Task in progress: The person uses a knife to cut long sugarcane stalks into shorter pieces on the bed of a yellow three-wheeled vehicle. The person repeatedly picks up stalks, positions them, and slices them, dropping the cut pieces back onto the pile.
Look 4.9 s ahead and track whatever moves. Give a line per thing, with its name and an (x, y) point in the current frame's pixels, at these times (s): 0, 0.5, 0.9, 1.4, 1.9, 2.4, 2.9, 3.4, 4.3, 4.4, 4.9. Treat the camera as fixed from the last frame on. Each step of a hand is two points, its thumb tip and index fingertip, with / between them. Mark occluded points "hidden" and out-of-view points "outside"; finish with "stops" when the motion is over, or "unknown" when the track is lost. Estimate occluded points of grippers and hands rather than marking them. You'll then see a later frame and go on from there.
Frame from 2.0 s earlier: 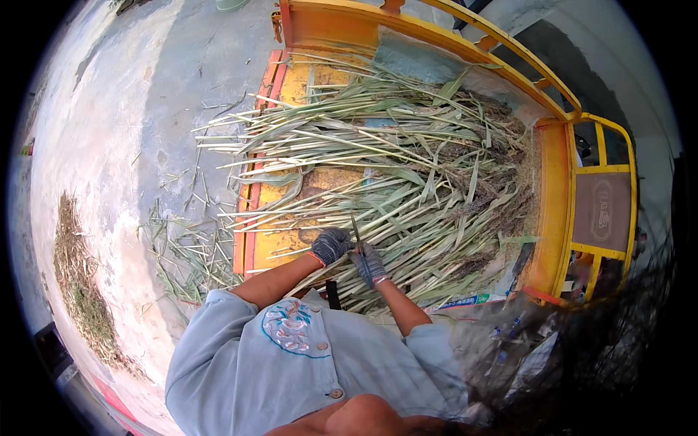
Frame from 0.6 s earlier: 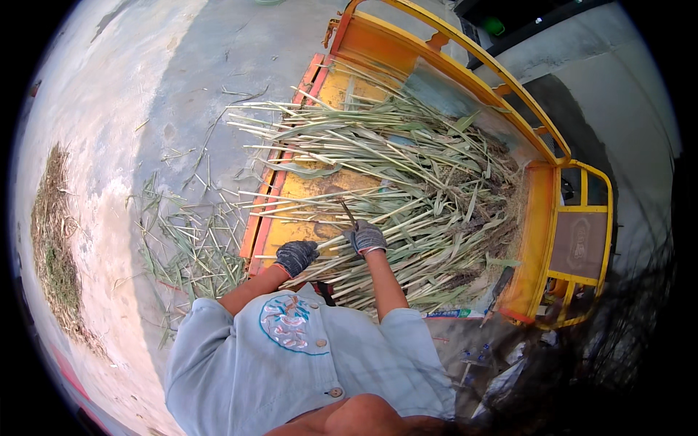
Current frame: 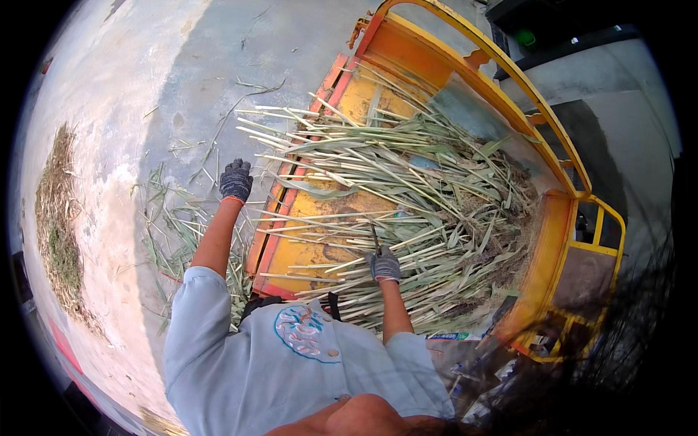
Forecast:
dark metal cutting blade: (375, 240) (345, 258) (283, 271) (272, 267) (272, 273) (336, 245) (319, 235) (328, 250) (332, 235) (331, 234) (325, 248)
long pale green stalk: (344, 185) (343, 199) (333, 238) (336, 244) (362, 239) hidden hidden hidden hidden hidden hidden
long pale green stalk: hidden hidden hidden hidden hidden (369, 190) (373, 218) (386, 214) hidden hidden hidden
left hand: (249, 179)/(247, 164) (253, 199)/(248, 193) (255, 248)/(249, 245) (263, 263)/(259, 258) (231, 245)/(228, 232) (300, 191)/(296, 185) (306, 236)/(304, 231) (249, 209)/(239, 193) (323, 233)/(316, 230) (323, 235)/(316, 232) (253, 207)/(248, 197)
right hand: (367, 254)/(380, 254) (334, 275)/(347, 264) (278, 294)/(289, 276) (264, 283)/(275, 276) (270, 290)/(278, 285) (324, 260)/(328, 260) (308, 248)/(317, 249) (315, 263)/(324, 264) (320, 247)/(326, 247) (321, 247)/(328, 246) (316, 267)/(325, 266)

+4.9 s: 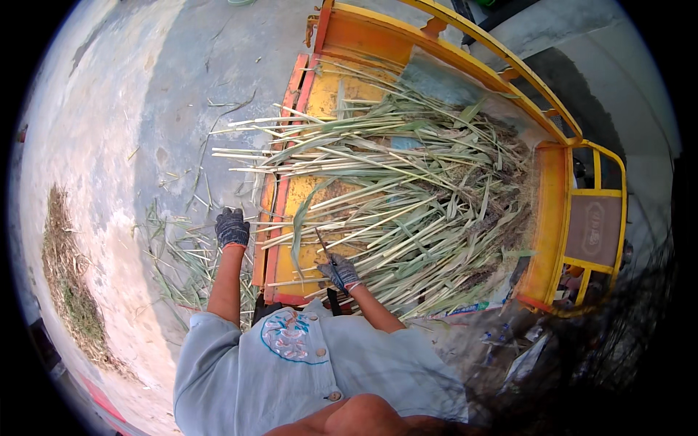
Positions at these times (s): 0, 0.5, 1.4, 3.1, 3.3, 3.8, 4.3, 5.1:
dark metal cutting blade: (324, 247) (351, 244) (342, 247) (332, 242) (333, 252) (337, 247) (325, 222) (328, 235)
long pale green stalk: hidden (373, 166) (376, 176) (366, 210) hidden hidden hidden hidden
long pale green stalk: hidden hidden hidden hidden (354, 174) (361, 174) (374, 197) (380, 191)
left hand: (246, 223)/(239, 215) (308, 168)/(305, 164) (316, 183)/(313, 176) (283, 237)/(280, 238) (239, 214)/(227, 199) (301, 185)/(291, 175) (314, 223)/(308, 222) (291, 177)/(287, 170)
right hand: (319, 267)/(328, 265) (339, 258)/(348, 255) (332, 264)/(342, 259) (329, 258)/(336, 251) (330, 270)/(338, 262) (329, 271)/(337, 261) (323, 237)/(326, 238) (322, 255)/(330, 252)

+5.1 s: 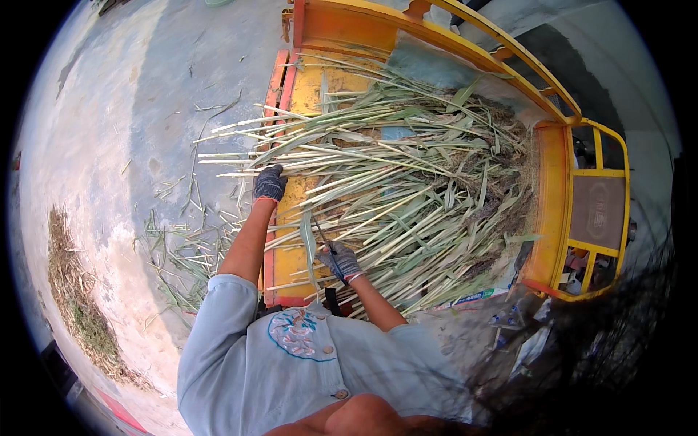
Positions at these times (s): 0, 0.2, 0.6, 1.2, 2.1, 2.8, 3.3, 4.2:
dark metal cutting blade: (323, 235) (324, 232) (313, 220) (318, 248) (276, 267) (283, 271) (278, 271) (288, 239)
long pale green stalk: (349, 167) (351, 172) (361, 186) (363, 176) hidden hidden hidden hidden
long pale green stalk: hidden hidden hidden (332, 211) (331, 223) (338, 233) (337, 231) hidden
left hand: (282, 178)/(278, 171) (287, 191)/(282, 190) (300, 218)/(293, 220) (235, 186)/(229, 172) (255, 255)/(247, 249) (266, 277)/(262, 274) (268, 278)/(265, 276) (188, 208)/(185, 196)
right hand: (318, 257)/(327, 253) (318, 253)/(327, 249) (304, 235)/(311, 235) (316, 267)/(326, 263) (270, 291)/(283, 273) (277, 290)/(287, 281) (271, 290)/(282, 285) (273, 247)/(288, 253)

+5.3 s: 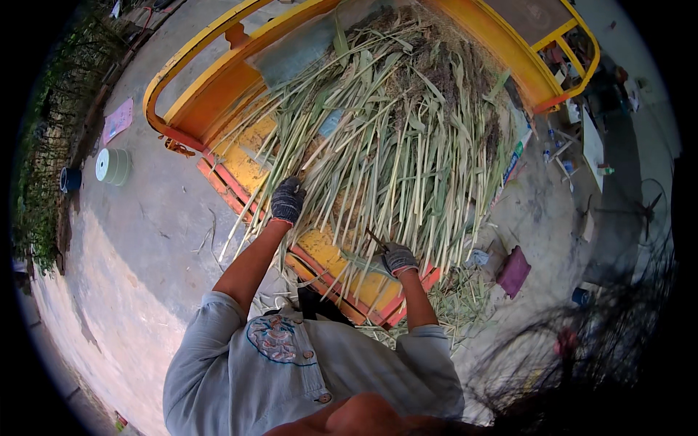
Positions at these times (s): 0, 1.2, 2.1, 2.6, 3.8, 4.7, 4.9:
dark metal cutting blade: (377, 241) hidden (309, 269) (307, 264) (309, 235) stops
bunch of leafy stalks: (316, 153) (302, 208) (312, 206) (311, 204) (321, 181) stops
left hand: (306, 192)/(300, 182) (267, 264)/(274, 267) (295, 269)/(296, 271) (298, 266)/(296, 271) (298, 231)/(294, 235) (287, 227)/(288, 230) (285, 230)/(288, 233)
right hand: (382, 256)/(389, 253) (324, 185)/(331, 187) (316, 279)/(322, 269) (311, 282)/(324, 273) (306, 257)/(321, 244) (312, 255)/(325, 246) (312, 255)/(322, 246)

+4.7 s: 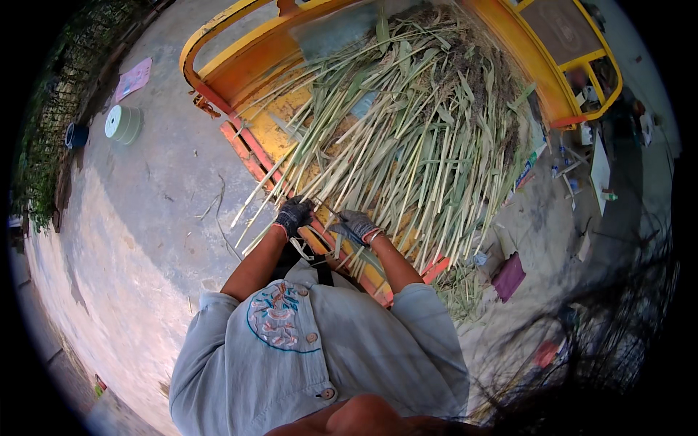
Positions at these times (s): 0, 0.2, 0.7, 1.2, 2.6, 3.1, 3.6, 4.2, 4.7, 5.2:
dark metal cutting blade: (329, 210) (330, 210) (322, 205) (330, 223) (327, 233) (331, 235) (310, 230) (319, 231) (334, 202) (369, 199)
bunch of leafy stalks: (344, 158) (345, 160) (339, 163) (333, 167) (337, 174) (340, 170) (336, 175) (336, 175) (336, 174) (351, 156)
left hand: (309, 198)/(309, 202) (306, 201)/(308, 205) (310, 204)/(312, 207) (299, 234)/(299, 233) (305, 243)/(303, 240) (311, 232)/(308, 225) (309, 237)/(307, 239) (277, 253)/(269, 250) (283, 252)/(277, 252) (316, 194)/(312, 193)
right hand: (330, 229)/(343, 222) (331, 229)/(340, 222) (326, 220)/(332, 214) (330, 238)/(339, 232) (329, 246)/(337, 247) (327, 252)/(340, 244) (315, 250)/(323, 240) (328, 245)/(330, 237) (350, 205)/(352, 204) (382, 212)/(386, 210)

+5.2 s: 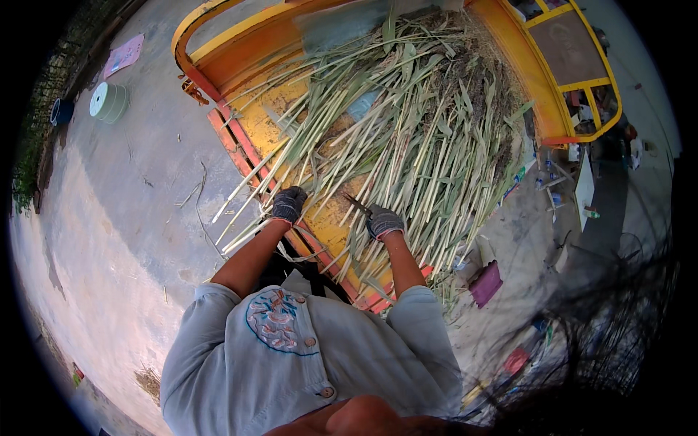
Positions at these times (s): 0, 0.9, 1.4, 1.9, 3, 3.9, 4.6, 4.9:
dark metal cutting blade: (358, 204) (347, 193) (339, 174) (337, 184) (366, 135) (370, 165) (357, 169) (369, 175)
bunch of leafy stalks: (344, 158) (350, 144) (354, 146) (353, 142) (361, 126) (365, 144) (357, 156) (341, 155)
left hand: (304, 194)/(301, 193) (320, 174)/(315, 178) (331, 179)/(327, 185) (309, 219)/(310, 214) (343, 155)/(337, 151) (331, 177)/(330, 183) (332, 207)/(334, 210) (288, 197)/(289, 205)
right hand: (370, 218)/(375, 216) (349, 206)/(350, 211) (338, 188)/(345, 190) (343, 202)/(350, 192) (362, 149)/(369, 143) (357, 177)/(358, 173) (341, 186)/(348, 179) (362, 186)/(360, 187)

